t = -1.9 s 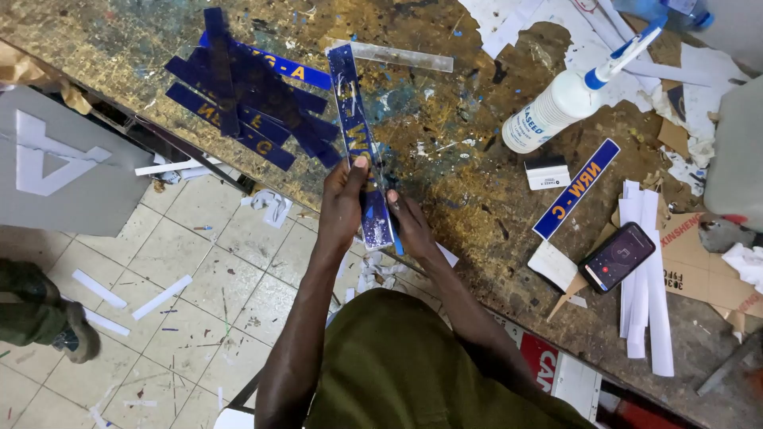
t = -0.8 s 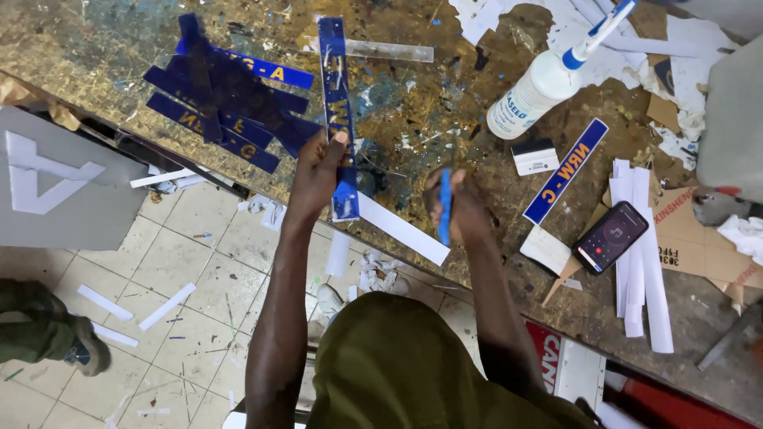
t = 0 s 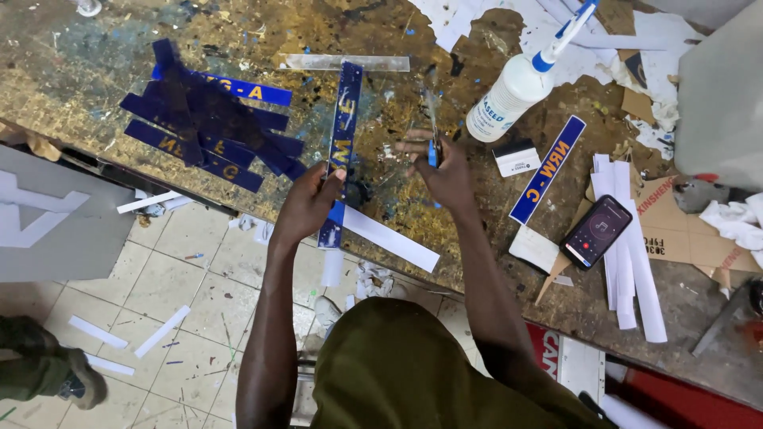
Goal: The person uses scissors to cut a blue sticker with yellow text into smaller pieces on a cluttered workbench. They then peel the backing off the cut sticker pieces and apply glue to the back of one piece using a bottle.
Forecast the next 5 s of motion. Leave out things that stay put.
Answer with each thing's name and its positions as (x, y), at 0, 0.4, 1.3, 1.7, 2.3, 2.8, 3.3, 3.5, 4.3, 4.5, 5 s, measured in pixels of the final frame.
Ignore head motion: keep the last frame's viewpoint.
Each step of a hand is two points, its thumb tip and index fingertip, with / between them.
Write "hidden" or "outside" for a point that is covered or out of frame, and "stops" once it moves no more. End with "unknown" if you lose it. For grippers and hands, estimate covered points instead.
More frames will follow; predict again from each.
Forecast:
blue sign strip with yellow letters: (341, 155) (343, 160) (372, 174) (365, 176) (353, 179) (375, 189) (382, 187) (380, 188) (364, 177) (352, 167) (342, 160)
blue-handled utility knife: (433, 149) (464, 138) (404, 182) (408, 174) (414, 152) (418, 147) (409, 148) (403, 156) (379, 171) (367, 183) (367, 192)
left hand: (337, 169)/(334, 195) (340, 172)/(337, 198) (340, 175)/(384, 190) (366, 172)/(373, 175) (351, 163)/(357, 174) (379, 162)/(386, 170) (388, 153)/(399, 164) (383, 161)/(394, 172) (356, 152)/(366, 170) (341, 144)/(353, 164) (330, 134)/(342, 155)
right hand: (412, 155)/(416, 142) (448, 143)/(459, 137) (377, 171)/(383, 154) (402, 162)/(394, 149) (413, 151)/(403, 153) (427, 139)/(414, 153) (423, 140)/(405, 170) (413, 145)/(399, 175) (391, 166)/(375, 173) (379, 177)/(369, 212) (379, 180)/(374, 220)

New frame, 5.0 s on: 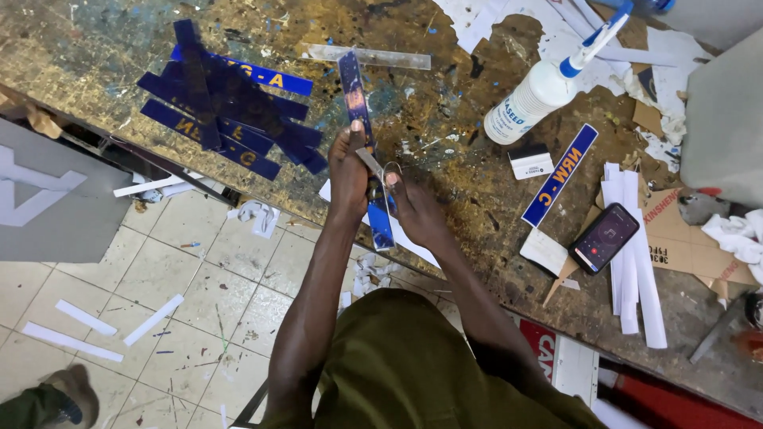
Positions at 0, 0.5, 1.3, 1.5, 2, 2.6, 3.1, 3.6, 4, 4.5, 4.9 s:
blue sign strip with yellow letters: (366, 151) (351, 140) (352, 148) (349, 148) (336, 140) (345, 150) (376, 114) (374, 126) (364, 150) (359, 169) (368, 164)
blue-handled utility knife: (386, 186) (389, 212) (393, 216) (394, 219) (444, 212) (421, 220) (428, 211) (438, 215) (441, 225) (445, 229) (449, 218)
left hand: (356, 125)/(366, 146) (336, 112)/(349, 135) (337, 121)/(351, 138) (333, 123)/(346, 139) (316, 117)/(332, 132) (328, 131)/(359, 121) (352, 145)/(397, 130) (398, 201)/(414, 172) (374, 187)/(393, 163) (342, 165)/(367, 143) (404, 191)/(406, 171)
right hand: (400, 175)/(390, 214) (400, 204)/(396, 237) (409, 204)/(402, 241) (410, 208)/(402, 243) (442, 184)/(433, 207) (398, 212)/(389, 214) (403, 208)/(401, 199) (413, 215)/(410, 207) (416, 230)/(413, 221) (421, 240)/(418, 229) (427, 226)/(425, 216)

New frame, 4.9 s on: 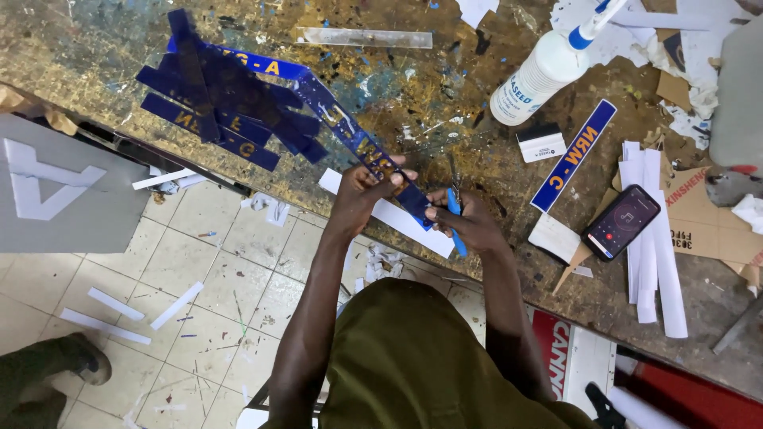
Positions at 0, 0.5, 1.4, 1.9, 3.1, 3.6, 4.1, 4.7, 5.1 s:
blue sign strip with yellow letters: (367, 150) (366, 170) (345, 184) (338, 181) (284, 205) (287, 200) (297, 201) (304, 197) (306, 194)
blue-handled utility knife: (454, 204) (462, 211) (446, 208) (440, 207) (405, 206) (407, 207) (412, 208) (416, 209) (419, 207)
left hand: (403, 178)/(406, 157) (344, 135)/(354, 131) (336, 151)/(339, 159) (403, 202)/(403, 224) (379, 200)/(387, 218) (381, 200)/(390, 218) (386, 200)/(394, 205) (400, 205)/(404, 203) (404, 198)/(408, 205)
right hand: (431, 213)/(429, 203) (440, 218)/(438, 209) (424, 217)/(421, 206) (420, 214)/(416, 206) (414, 182)/(392, 196) (415, 182)/(391, 199) (420, 183)/(403, 192) (431, 186)/(409, 197) (431, 186)/(409, 197)

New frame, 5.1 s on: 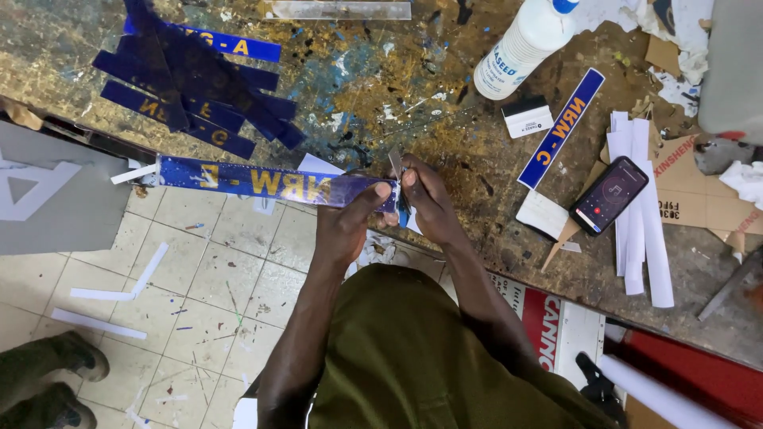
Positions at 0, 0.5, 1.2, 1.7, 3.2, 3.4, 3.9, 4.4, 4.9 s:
blue sign strip with yellow letters: (278, 184) (274, 179) (280, 175) (281, 174) (295, 153) (297, 151) (288, 161) (275, 168) (278, 166)
blue-handled utility knife: (401, 191) (400, 187) (403, 184) (403, 189) (455, 121) (457, 126) (451, 125) (465, 136) (455, 147)
left hand: (383, 183)/(387, 190) (379, 181)/(381, 195) (389, 179)/(392, 199) (384, 169)/(390, 191) (390, 152)/(373, 178) (390, 153)/(373, 181) (378, 155)/(366, 183) (365, 159)/(356, 190) (372, 158)/(362, 188)
right hand: (411, 168)/(390, 180) (411, 169)/(395, 181) (416, 164)/(396, 180) (412, 169)/(395, 189) (454, 107)/(451, 146) (427, 119)/(447, 133) (427, 110)/(449, 141) (433, 124)/(437, 113) (428, 128)/(429, 135)

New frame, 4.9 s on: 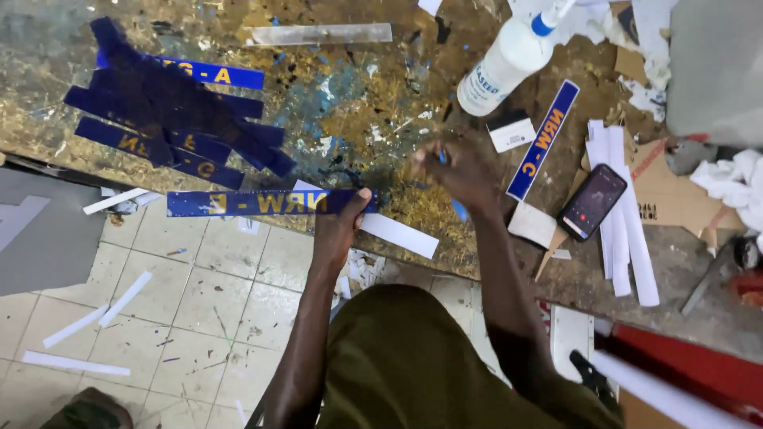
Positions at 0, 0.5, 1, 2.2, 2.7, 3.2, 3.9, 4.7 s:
blue sign strip with yellow letters: (273, 203) (301, 197) (350, 172) (406, 130) (397, 94) (403, 81) (434, 102) (431, 101)
blue-handled utility knife: (447, 170) (427, 218) (459, 216) (480, 143) (423, 184) (440, 162) (422, 185) (425, 168)
left hand: (367, 188)/(359, 218) (397, 191)/(389, 224) (454, 182)/(444, 211) (377, 152)/(371, 172) (370, 153)/(366, 184) (385, 133)/(393, 164) (405, 147)/(423, 162) (425, 133)/(423, 128)
right hand: (419, 154)/(421, 160) (411, 186)/(405, 197) (445, 191)/(446, 194) (462, 133)/(481, 119) (423, 175)/(442, 165) (450, 158)/(436, 158) (443, 151)/(422, 134) (442, 147)/(414, 135)

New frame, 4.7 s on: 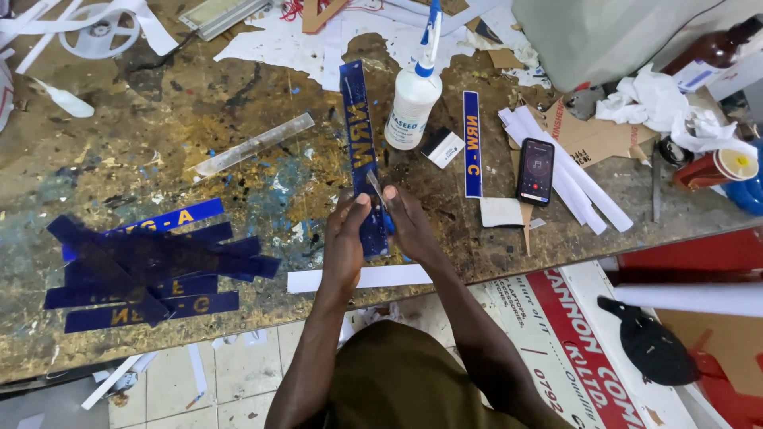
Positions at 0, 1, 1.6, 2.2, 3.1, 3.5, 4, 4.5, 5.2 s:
blue sign strip with yellow letters: (364, 161) (351, 152) (292, 131) (317, 136) (336, 128) (358, 128) (352, 145) (339, 133) (351, 141)
blue-handled utility knife: (386, 212) (379, 224) (395, 205) (402, 198) (382, 235) (392, 228) (393, 236) (404, 205) (375, 207)
left hand: (371, 188)/(368, 182) (354, 181)/(366, 180) (302, 158)/(294, 160) (321, 171)/(335, 169) (335, 184)/(342, 169) (347, 179)/(369, 181) (365, 207)/(378, 198) (347, 179)/(350, 197) (349, 181)/(360, 203)
right hand: (391, 189)/(364, 190) (386, 208)/(361, 225) (389, 188)/(381, 187) (384, 186)/(382, 185) (360, 235)/(362, 243) (370, 220)/(366, 226) (372, 233)/(378, 231) (394, 204)/(402, 178) (384, 192)/(364, 195)

